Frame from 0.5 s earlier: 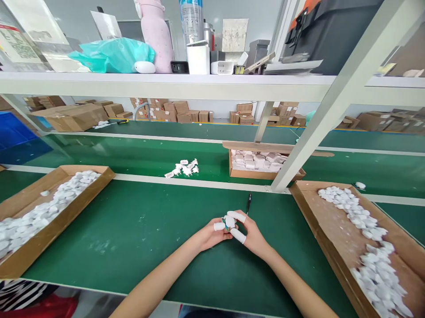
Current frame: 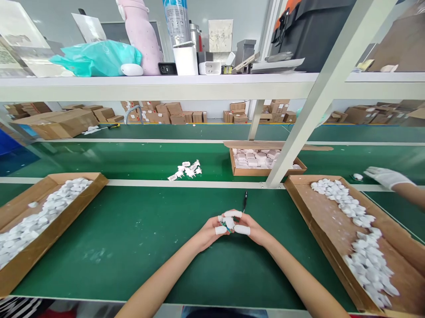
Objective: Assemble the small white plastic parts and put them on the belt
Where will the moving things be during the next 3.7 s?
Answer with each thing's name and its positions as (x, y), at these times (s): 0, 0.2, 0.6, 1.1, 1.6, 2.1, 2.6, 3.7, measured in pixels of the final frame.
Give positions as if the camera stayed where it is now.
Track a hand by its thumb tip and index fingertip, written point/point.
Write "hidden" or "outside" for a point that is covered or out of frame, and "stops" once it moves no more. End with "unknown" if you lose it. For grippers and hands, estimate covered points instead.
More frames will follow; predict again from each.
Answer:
small white plastic part with green circuit board: (229, 223) (229, 222) (230, 222) (230, 222) (232, 224) (230, 222) (228, 222) (214, 176)
left hand: (228, 230)/(232, 223) (230, 229)/(233, 220) (231, 230)/(232, 218) (230, 230)/(231, 217) (230, 231)/(232, 215) (229, 229)/(231, 216) (230, 229)/(231, 216) (208, 210)/(222, 214)
right hand: (234, 228)/(226, 218) (231, 226)/(226, 217) (234, 221)/(227, 208) (231, 222)/(225, 212) (234, 220)/(227, 210) (234, 216)/(227, 210) (231, 218)/(226, 213) (214, 177)/(216, 177)

